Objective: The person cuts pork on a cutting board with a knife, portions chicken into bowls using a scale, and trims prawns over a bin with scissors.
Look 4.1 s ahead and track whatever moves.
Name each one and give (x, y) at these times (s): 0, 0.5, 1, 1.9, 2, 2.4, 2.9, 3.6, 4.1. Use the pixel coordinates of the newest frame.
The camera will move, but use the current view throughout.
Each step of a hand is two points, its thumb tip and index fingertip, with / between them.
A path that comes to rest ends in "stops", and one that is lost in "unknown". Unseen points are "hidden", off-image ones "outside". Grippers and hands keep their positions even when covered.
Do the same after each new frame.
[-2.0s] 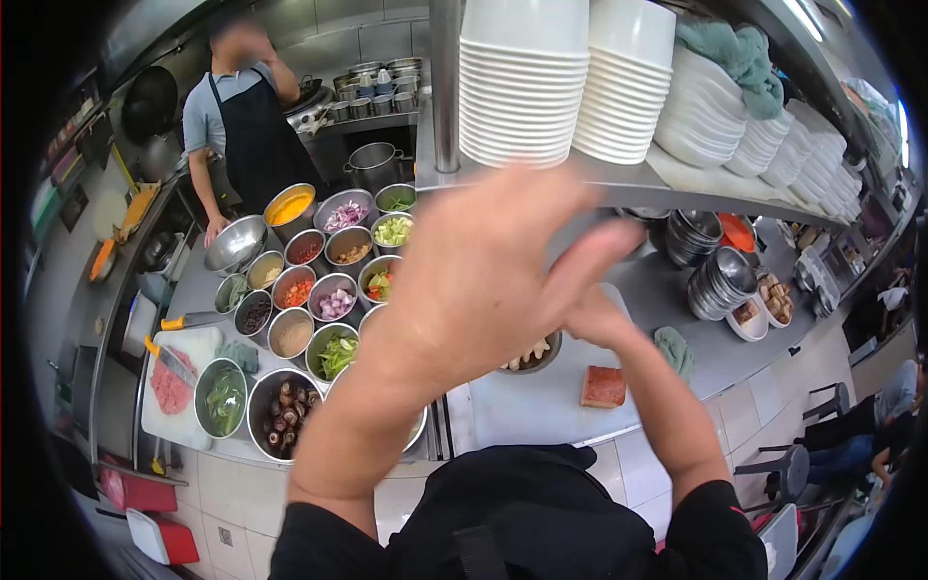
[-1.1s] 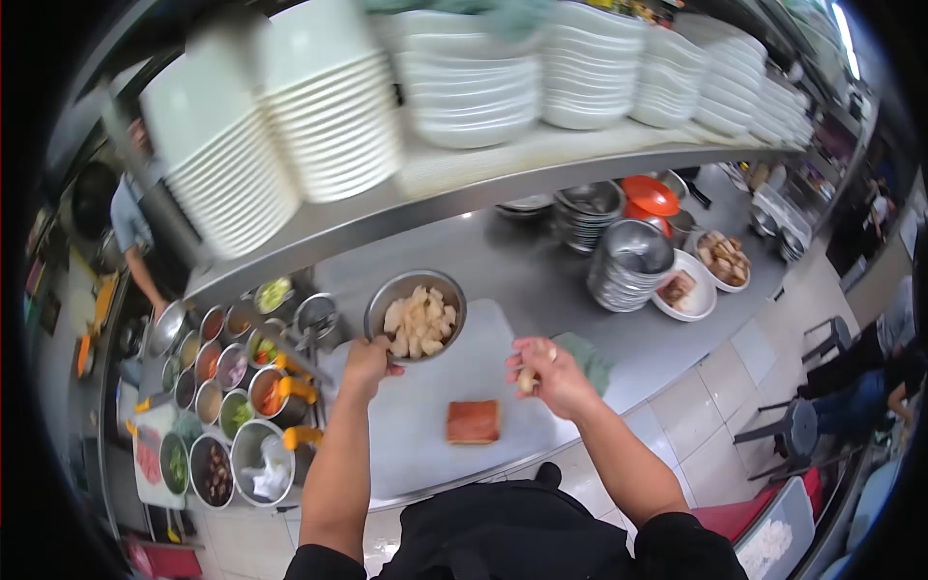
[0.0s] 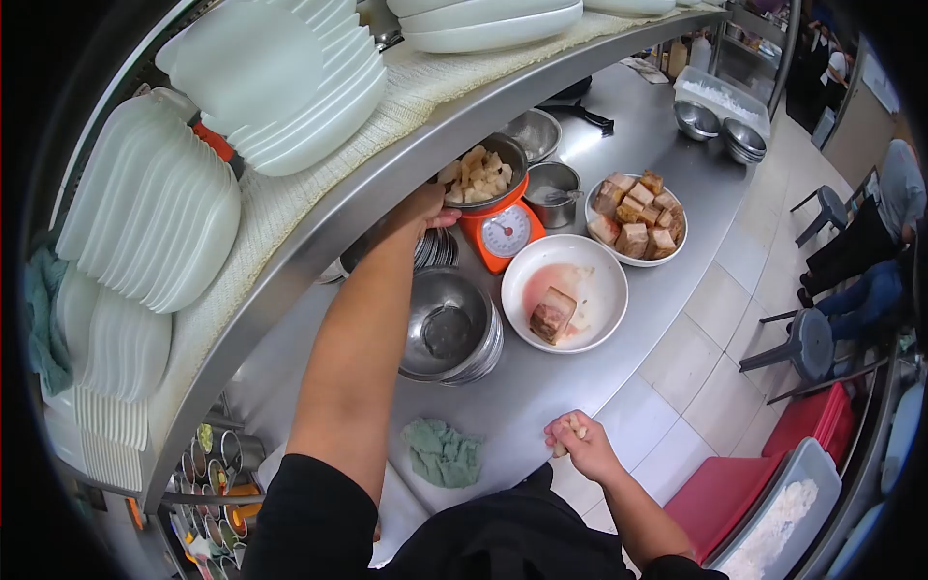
steel bowl of chicken pieces: (480, 174) (485, 174) (486, 172) (207, 556) (198, 567) (204, 560) (310, 339) (482, 182) (485, 184)
handful of chicken pieces: (568, 438) (562, 437) (582, 431) (401, 477) (378, 480) (287, 482) (514, 505) (647, 466) (643, 466)
left hand: (440, 188)/(441, 193) (440, 180)/(430, 190) (435, 179)/(428, 186) (267, 450)/(265, 436) (258, 472)/(255, 458) (258, 488)/(255, 474) (314, 275)/(322, 259) (435, 186)/(436, 180) (437, 188)/(441, 193)
right hand: (555, 425)/(552, 429) (547, 433)/(545, 432) (568, 428)/(564, 425) (310, 472)/(306, 454) (293, 471)/(295, 456) (280, 478)/(276, 465) (521, 482)/(508, 480) (664, 440)/(650, 449) (659, 442)/(646, 450)

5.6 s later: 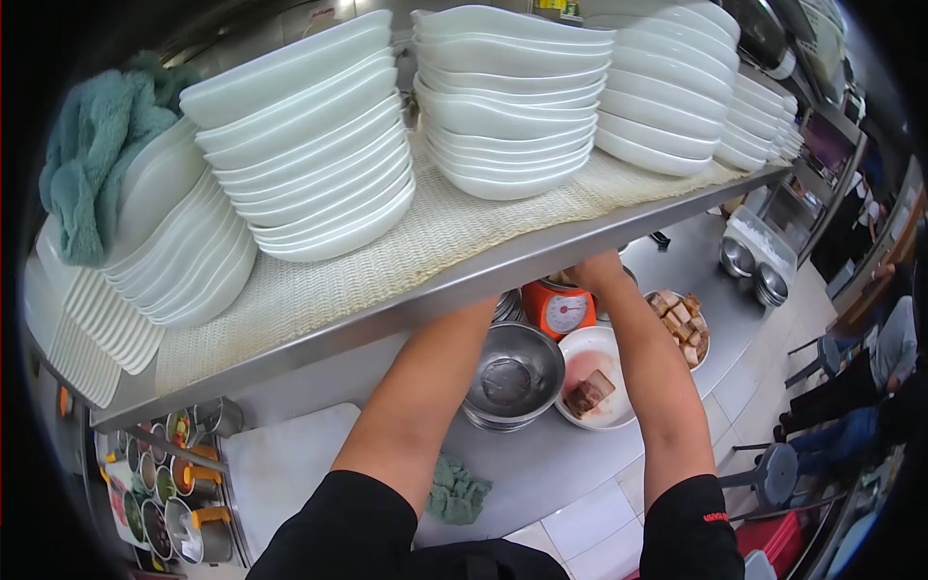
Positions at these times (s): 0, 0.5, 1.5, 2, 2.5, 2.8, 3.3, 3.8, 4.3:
steel bowl of chicken pieces: (560, 278) (568, 270) (464, 312) (258, 521) (242, 549) (224, 555) (248, 534) (254, 496) (254, 496)
handful of chicken pieces: hidden (667, 276) (725, 494) hidden hidden hidden hidden hidden hidden
small steel bowl: (512, 371) (512, 371) (512, 371) (512, 371) (512, 371) (512, 371) (512, 371) (503, 372) (476, 446)
left hand: (521, 262)/(513, 271) (518, 254)/(510, 261) (399, 302)/(396, 287) (204, 513)/(205, 498) (203, 540)/(200, 528) (190, 543)/(189, 534) (216, 535)/(214, 529) outside/(287, 559) (342, 559)/(352, 524)
right hand: (560, 251)/(562, 236) (683, 262)/(671, 256) (747, 493)/(756, 469) unknown

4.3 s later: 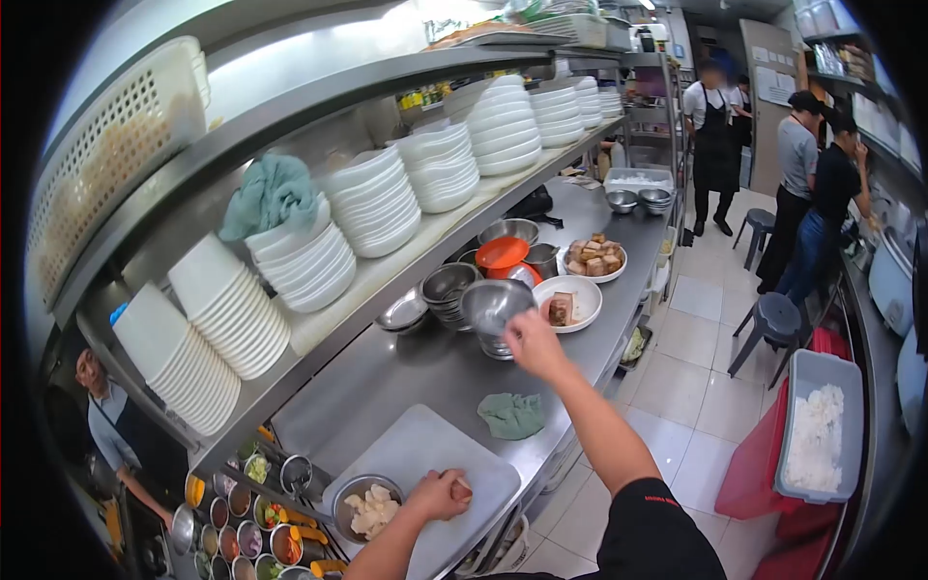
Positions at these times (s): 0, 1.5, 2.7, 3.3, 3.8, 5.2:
slab of pork belly: (460, 490) (465, 470) (249, 575) outside (191, 571) hidden
small steel bowl: (497, 306) (467, 467) (238, 571) outside (186, 571) hidden
left hand: (466, 507)/(459, 472) (349, 500)/(344, 493) unknown
right hand: (505, 336)/(513, 331) (484, 500)/(492, 481) outside outside outside/(194, 577) unknown

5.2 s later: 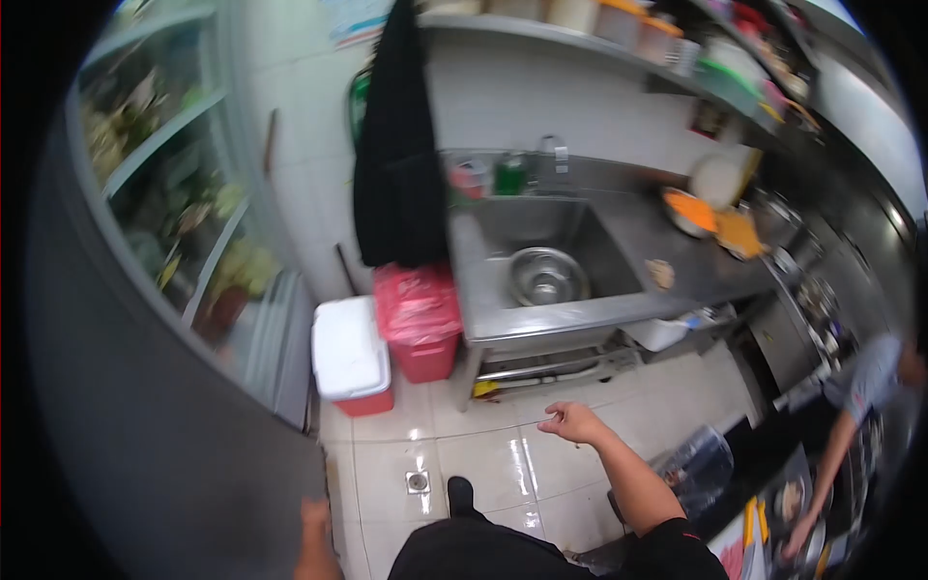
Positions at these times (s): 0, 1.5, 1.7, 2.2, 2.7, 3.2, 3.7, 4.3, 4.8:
white cooler lid: (349, 348) (336, 326) (314, 305) (294, 306) stops
left hand: (321, 498)/(308, 498) (367, 372)/(371, 376) (362, 362)/(359, 354) (335, 380)/(335, 383) (345, 383)/(343, 381) (349, 390)/(349, 393) (361, 388)/(354, 386) (357, 381)/(355, 383) (351, 362)/(348, 363)
right hand: (537, 426)/(548, 411) (340, 320)/(353, 327) (304, 327)/(309, 311) (351, 368)/(355, 363) (367, 371)/(370, 368) (357, 373)/(361, 373) (365, 372)/(375, 372) (363, 368)/(370, 371) (350, 355)/(355, 362)

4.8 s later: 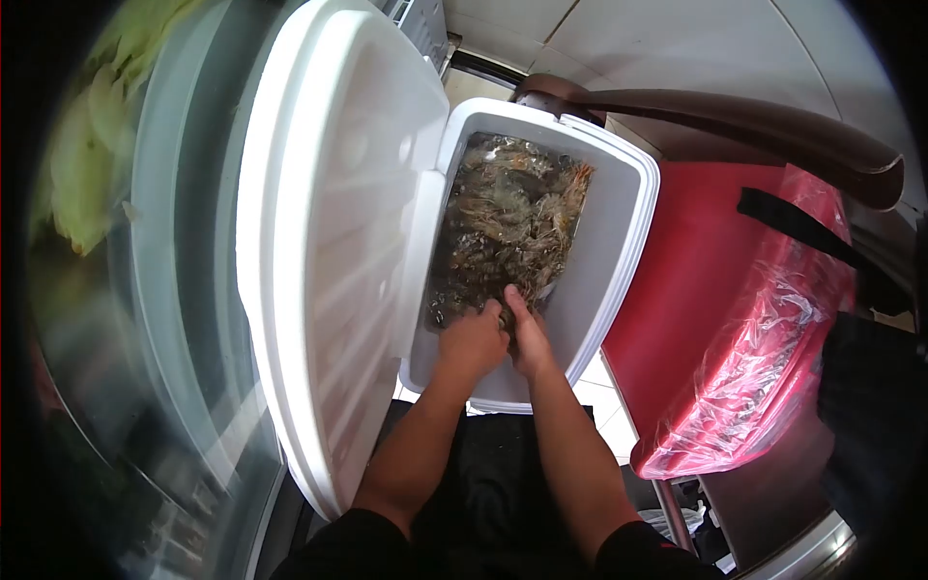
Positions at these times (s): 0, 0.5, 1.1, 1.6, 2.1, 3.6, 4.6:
bunch of raw prawns: (510, 319) (513, 352) (510, 369) (518, 370) (525, 403) (532, 407) (539, 414)
left hand: (502, 335)/(491, 311) (480, 332)/(471, 294) (505, 317)/(486, 295) (500, 312)/(485, 296) (521, 245)/(519, 225) (557, 243)/(554, 232) (582, 228)/(571, 229)
right hand: (508, 296)/(507, 297) (513, 346)/(512, 333) (506, 373)/(507, 352) (517, 370)/(518, 345) (528, 407)/(522, 385) (536, 414)/(528, 389) (540, 420)/(534, 398)

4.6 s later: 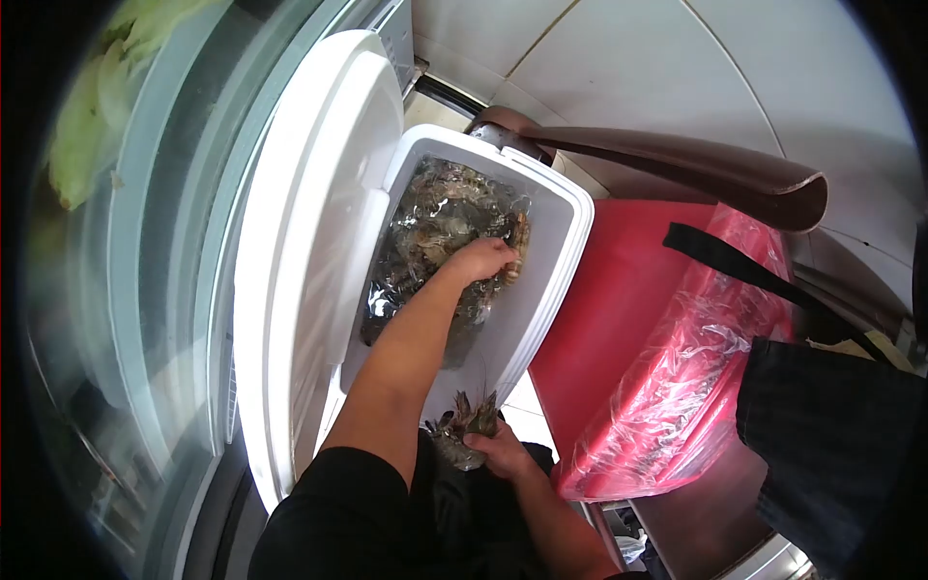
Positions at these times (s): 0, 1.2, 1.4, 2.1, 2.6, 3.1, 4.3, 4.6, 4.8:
white cooler lid: (312, 261) (337, 379) (500, 427) (500, 427) (500, 427) (500, 427) (500, 427) (500, 427) hidden
bunch of raw prawns: (464, 432) outside outside outside (758, 569) (781, 531) stops
pair of brownish raw prawns: (516, 244) (338, 500) outside outside (768, 519) (785, 504) stops
left hand: (518, 257)/(507, 258) (366, 533)/(358, 491) outside outside (773, 525)/(774, 513) (786, 512)/(789, 500) (766, 534)/(772, 517) (772, 534)/(778, 516) unknown
right hand: (464, 438)/(460, 417) outside outside outside (758, 561)/(758, 554) (780, 522)/(780, 515) unknown

